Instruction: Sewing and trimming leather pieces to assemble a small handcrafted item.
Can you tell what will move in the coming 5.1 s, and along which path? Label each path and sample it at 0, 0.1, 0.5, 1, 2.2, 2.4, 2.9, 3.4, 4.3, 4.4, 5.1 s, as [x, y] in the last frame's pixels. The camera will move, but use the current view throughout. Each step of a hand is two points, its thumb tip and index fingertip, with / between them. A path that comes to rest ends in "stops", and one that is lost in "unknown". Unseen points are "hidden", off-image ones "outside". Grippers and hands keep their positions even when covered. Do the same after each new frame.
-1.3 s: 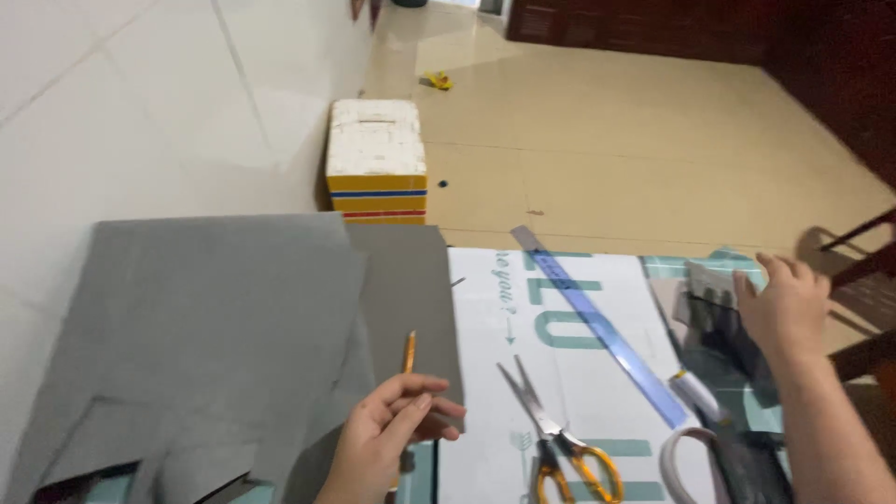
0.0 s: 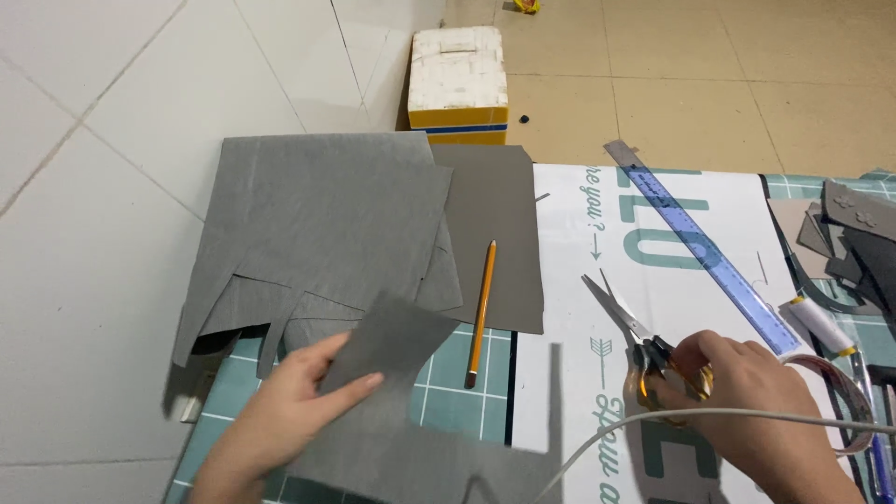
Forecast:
orange pencil: [482, 314] [482, 314] [482, 314] [482, 314] [482, 314] [482, 314] [482, 314] [466, 314] [706, 408] [743, 396] [738, 350]
orange-handled scissors: [643, 343] [643, 343] [643, 343] [643, 343] [643, 343] [643, 343] [643, 343] [643, 343] [662, 355] [687, 351] [707, 300]
small L-shaped gray leather piece: [378, 427] [358, 424] [408, 350] [706, 292] [513, 276] [482, 269] hidden hidden hidden hidden hidden
irregular gray leather sheet with strips: [357, 245] [357, 245] [357, 245] [357, 245] [418, 212] [416, 200] [362, 259] [362, 259] [399, 289] [436, 304] [503, 325]
large folded gray leather sheet: [308, 231] [308, 231] [308, 231] [308, 231] [317, 207] [323, 199] [314, 240] stops
dark taupe rectangular sheet: [490, 235] [490, 235] [490, 235] [490, 235] [504, 113] [515, 97] [507, 182] stops
left hand: [371, 385]/[384, 351] [354, 387]/[359, 363] [397, 336]/[403, 287] [471, 247]/[464, 198] [385, 204]/[398, 188] [390, 197]/[403, 177] [540, 284]/[509, 259] [446, 360]/[434, 355] [476, 365]/[464, 334] [530, 377]/[511, 343] [444, 330]/[437, 317]
right hand: [655, 404]/[684, 379] [657, 399]/[685, 379] [579, 400]/[553, 445] [758, 279]/[779, 264] [548, 233]/[552, 240] [511, 225]/[517, 227] [609, 297]/[632, 300] [514, 333]/[493, 297] [639, 417]/[679, 376] [665, 402]/[714, 373] [673, 350]/[724, 341]

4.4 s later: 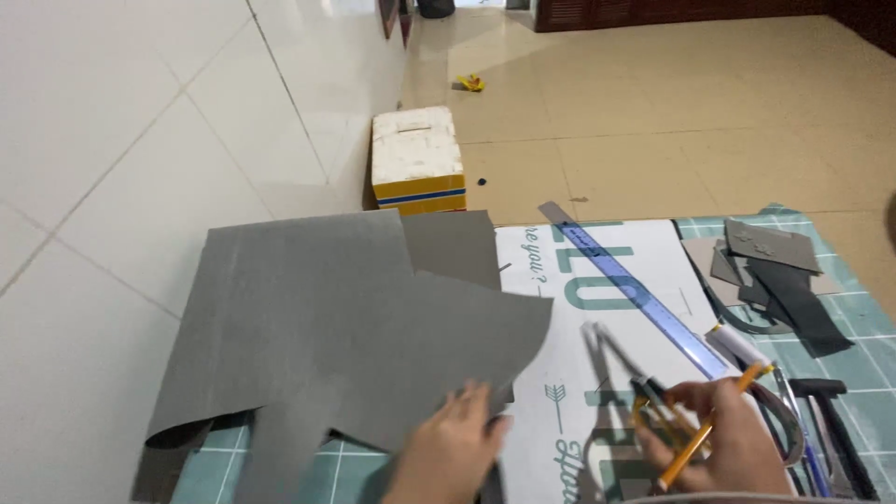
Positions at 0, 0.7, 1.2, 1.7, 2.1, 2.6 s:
orange pencil: [708, 427] [692, 388] [668, 392] [646, 377] [644, 384] [566, 399]
orange-handled scissors: [645, 389] [653, 341] [637, 346] [618, 336] [616, 324] [616, 324]
irregular gray leather sheet with strips: [406, 357] [472, 374] [462, 365] [470, 380] [486, 379] [486, 389]
left hand: [504, 424]/[484, 390] [413, 385]/[407, 371] [429, 297]/[450, 290] [514, 463]/[530, 408] [550, 456]/[548, 397] [527, 456]/[525, 427]
right hand: [636, 439]/[680, 405] [637, 386]/[682, 374] [633, 407]/[666, 365] [615, 392]/[648, 358] [652, 342]/[596, 339] [552, 439]/[554, 400]

